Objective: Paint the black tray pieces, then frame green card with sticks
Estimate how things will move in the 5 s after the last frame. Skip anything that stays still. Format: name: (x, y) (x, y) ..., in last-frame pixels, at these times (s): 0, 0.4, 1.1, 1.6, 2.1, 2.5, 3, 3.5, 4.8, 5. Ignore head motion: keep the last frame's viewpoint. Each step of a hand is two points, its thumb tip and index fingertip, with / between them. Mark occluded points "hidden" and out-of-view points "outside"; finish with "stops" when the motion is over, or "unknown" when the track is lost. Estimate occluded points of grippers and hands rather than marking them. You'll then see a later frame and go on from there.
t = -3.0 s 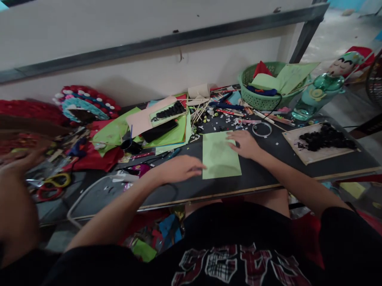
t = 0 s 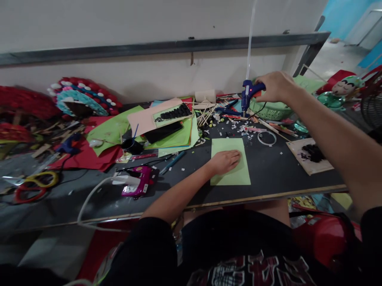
blue hot glue gun: (251, 91) (245, 90) (241, 106) (247, 119) (252, 121) (251, 122) (253, 125) stops
left hand: (238, 163)/(241, 158) (239, 164)/(243, 162) (240, 165)/(239, 163) (240, 167)/(239, 157) (238, 166)/(238, 155) (228, 156)/(222, 152) (238, 165)/(237, 161) (236, 162)/(235, 157) (236, 162)/(235, 158) (236, 161)/(231, 162)
right hand: (255, 101)/(255, 88) (250, 100)/(248, 86) (245, 112)/(245, 101) (249, 127)/(250, 115) (253, 128)/(254, 119) (253, 129)/(255, 120) (255, 131)/(256, 123) (258, 130)/(256, 122) stops

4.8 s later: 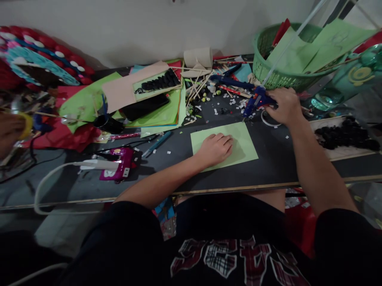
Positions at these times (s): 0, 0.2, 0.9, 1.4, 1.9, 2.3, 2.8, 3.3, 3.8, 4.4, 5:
blue hot glue gun: (258, 99) (258, 100) (256, 102) (254, 102) (256, 101) (257, 102) (257, 101) (257, 100) (258, 100) (262, 99) (271, 92)
thin wooden stick: hidden hidden hidden hidden (231, 73) (221, 114) (221, 125) stops
left hand: (232, 145)/(231, 141) (232, 144)/(227, 145) (200, 88)/(198, 83) (197, 88)/(194, 87) (203, 93)/(202, 94) (204, 122)/(205, 123) (203, 130)/(204, 130) (205, 131)/(206, 131) (205, 131)/(205, 131) (206, 130)/(206, 130) (205, 127)/(207, 124)
right hand: (263, 105)/(261, 96) (264, 107)/(262, 95) (263, 105)/(260, 97) (260, 105)/(257, 97) (262, 106)/(259, 97) (262, 106)/(259, 97) (263, 105)/(259, 96) (263, 105)/(260, 97) (262, 105)/(261, 96) (265, 104)/(266, 90) (271, 99)/(275, 83)

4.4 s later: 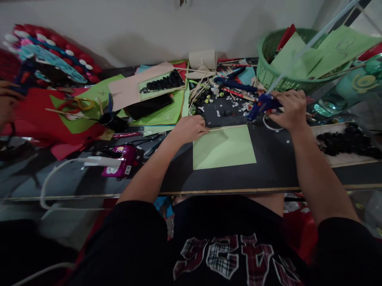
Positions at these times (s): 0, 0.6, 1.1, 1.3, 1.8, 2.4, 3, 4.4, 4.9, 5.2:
light green card: (223, 147) (223, 147) (232, 149) (240, 149) (236, 147) stops
blue hot glue gun: (264, 103) (274, 97) (273, 93) (259, 97) (244, 100) (221, 108) (220, 107) (221, 107) (267, 70) (281, 60)
left hand: (208, 131)/(207, 131) (208, 129)/(209, 125) (235, 152)/(233, 139) (242, 152)/(239, 139) (238, 150)/(235, 140) (238, 151)/(230, 136) (237, 150)/(230, 136) (237, 149)/(230, 136) (237, 150)/(232, 140) (237, 150)/(232, 140)
right hand: (268, 109)/(269, 95) (274, 104)/(278, 88) (268, 103)/(277, 88) (256, 108)/(265, 95) (246, 110)/(249, 96) (228, 114)/(224, 102) (229, 113)/(224, 102) (230, 113)/(224, 103) (265, 83)/(276, 69) (279, 69)/(289, 60)

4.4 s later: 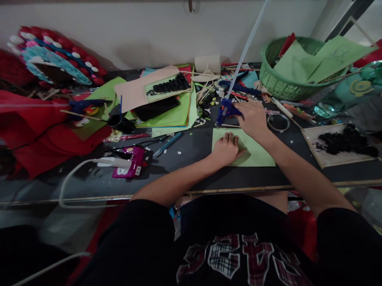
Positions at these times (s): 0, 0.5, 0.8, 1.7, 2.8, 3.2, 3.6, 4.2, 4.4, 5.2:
blue hot glue gun: (227, 109) (271, 74) (284, 66) (278, 71) stops
left hand: (243, 150)/(235, 136) (243, 150)/(238, 140) (243, 150)/(238, 141) (242, 149)/(239, 141) (242, 149)/(238, 141) (242, 149)/(238, 141) (242, 149)/(239, 141) (242, 148)/(239, 140) (242, 148)/(238, 141) (214, 125)/(219, 128)
right hand: (237, 115)/(231, 105) (269, 87)/(280, 74) (283, 74)/(291, 66) (276, 86)/(292, 63) (242, 126)/(241, 129) (242, 127)/(241, 131) (242, 128)/(241, 131) (241, 129)/(241, 131) (240, 130)/(239, 129) (243, 128)/(240, 130)

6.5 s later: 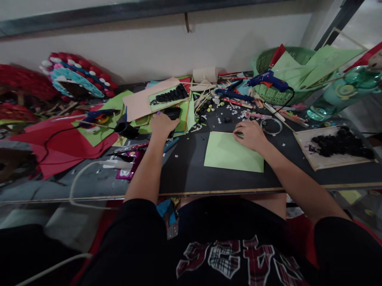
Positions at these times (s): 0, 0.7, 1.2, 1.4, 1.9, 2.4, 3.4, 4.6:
thin wooden stick: (233, 133) (233, 133) (233, 133) (233, 133) (233, 133) (233, 133) (233, 133) (246, 141)
black smartphone: (169, 114) (187, 118) (187, 118) (183, 116) stops
left hand: (179, 120)/(163, 117) (196, 118)/(179, 115) (195, 118)/(177, 114) (192, 115)/(174, 110) (211, 132)/(208, 123) (214, 139)/(214, 132) (215, 141)/(219, 129) (226, 155)/(218, 151)
right hand: (234, 134)/(234, 135) (234, 134)/(235, 136) (234, 135)/(234, 137) (234, 134)/(233, 133) (234, 134)/(231, 134) (233, 134)/(231, 136) (248, 119)/(242, 120) (246, 137)/(246, 138)

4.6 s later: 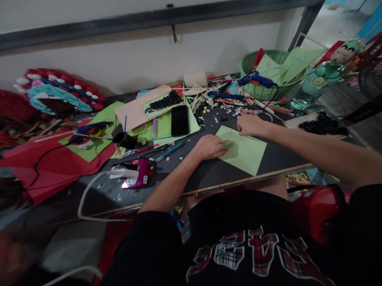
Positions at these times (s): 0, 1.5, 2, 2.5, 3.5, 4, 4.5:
thin wooden stick: (244, 134) (249, 143) stops
thin wooden stick: hidden hidden hidden (199, 93) (222, 123) (227, 129) (227, 128)
left hand: (227, 150)/(219, 149) (213, 126)/(211, 125) (193, 104)/(191, 103) (200, 94)/(197, 91) (221, 126)/(218, 127) (224, 127)/(222, 131) (227, 129)/(222, 131)
right hand: (243, 132)/(242, 133) (248, 119)/(250, 122) (247, 118)/(248, 124) (245, 120)/(246, 125) (225, 123)/(223, 123) (228, 126)/(225, 124) (230, 128)/(227, 129)

